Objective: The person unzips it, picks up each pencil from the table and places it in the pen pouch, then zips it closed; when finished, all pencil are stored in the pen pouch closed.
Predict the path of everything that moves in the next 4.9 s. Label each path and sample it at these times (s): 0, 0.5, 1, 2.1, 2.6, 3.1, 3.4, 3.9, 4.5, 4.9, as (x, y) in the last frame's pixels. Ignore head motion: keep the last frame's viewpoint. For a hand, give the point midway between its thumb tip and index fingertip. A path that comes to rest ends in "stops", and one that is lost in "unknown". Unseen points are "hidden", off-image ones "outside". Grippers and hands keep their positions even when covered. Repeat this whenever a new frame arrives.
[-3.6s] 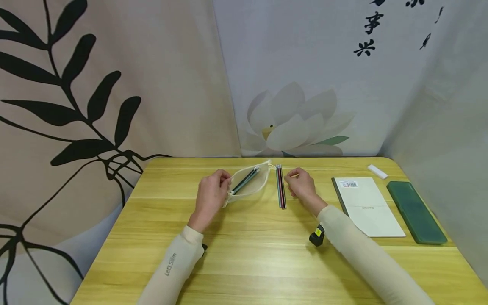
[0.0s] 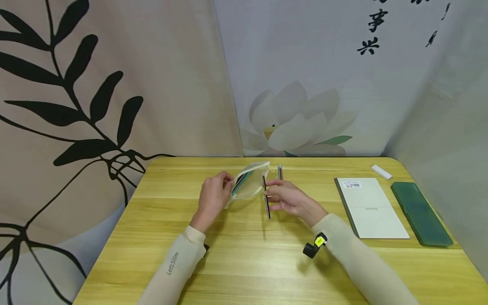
black pencil: (266, 197) (246, 192) (244, 189) (242, 188) (241, 187) hidden hidden hidden hidden hidden
red pencil: (281, 173) (281, 173) (281, 173) (281, 173) (281, 173) (281, 173) (281, 173) (281, 173) (288, 190) (292, 191)
right hand: (260, 188) (246, 178) (247, 177) (243, 178) (244, 178) (264, 169) (279, 169) (281, 174) (279, 178) (281, 179)

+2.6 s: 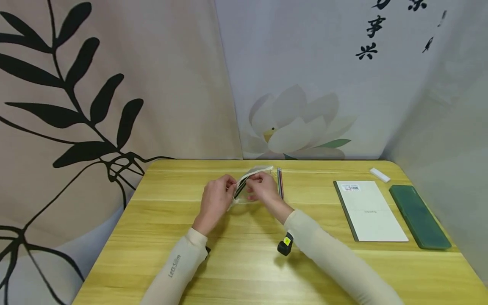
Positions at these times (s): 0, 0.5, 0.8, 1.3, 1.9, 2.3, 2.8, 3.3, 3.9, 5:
red pencil: (281, 184) (281, 184) (281, 184) (281, 184) (289, 191) (292, 192) (292, 191) (291, 192) (295, 193) (272, 203)
right hand: (244, 180) (264, 171) (279, 171) (281, 177) (279, 181) (281, 182) (281, 183) (283, 184) (282, 185) (257, 192)

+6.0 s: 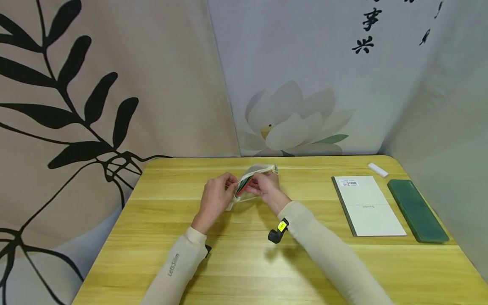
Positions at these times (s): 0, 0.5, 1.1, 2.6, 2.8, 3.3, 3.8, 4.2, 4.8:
teal pencil: (278, 176) (278, 176) (278, 176) (278, 176) (278, 176) (280, 191) (285, 192) stops
right hand: (247, 175) (246, 177) (245, 180) (277, 175) (274, 177) stops

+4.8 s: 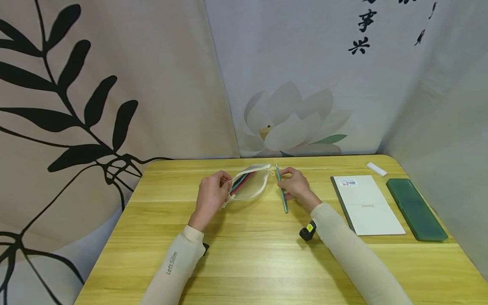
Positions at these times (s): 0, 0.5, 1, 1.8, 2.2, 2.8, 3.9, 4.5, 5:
teal pencil: (282, 190) (270, 196) (251, 195) (242, 188) (241, 189) (243, 187) hidden hidden hidden
right hand: (274, 179) (266, 184) (247, 187) (246, 176) (244, 178) (246, 180) (264, 178) (268, 182) (265, 177)

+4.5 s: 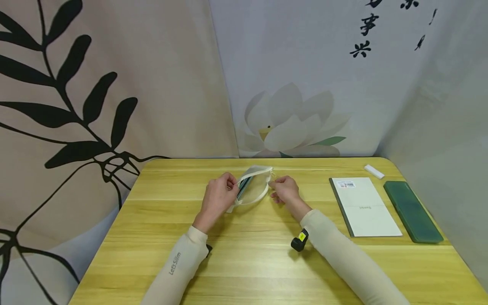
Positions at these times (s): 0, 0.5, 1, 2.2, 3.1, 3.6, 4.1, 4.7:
translucent mesh pen pouch: (253, 186) (253, 186) (254, 188) (257, 211) (255, 208) (251, 200) (240, 194) (259, 193)
left hand: (231, 185) (231, 186) (237, 187) (250, 175) (246, 172) (239, 166) (227, 163) (226, 176)
right hand: (268, 182) (264, 177) (263, 174) (255, 180) (261, 180) (262, 187) (271, 201) (287, 180)

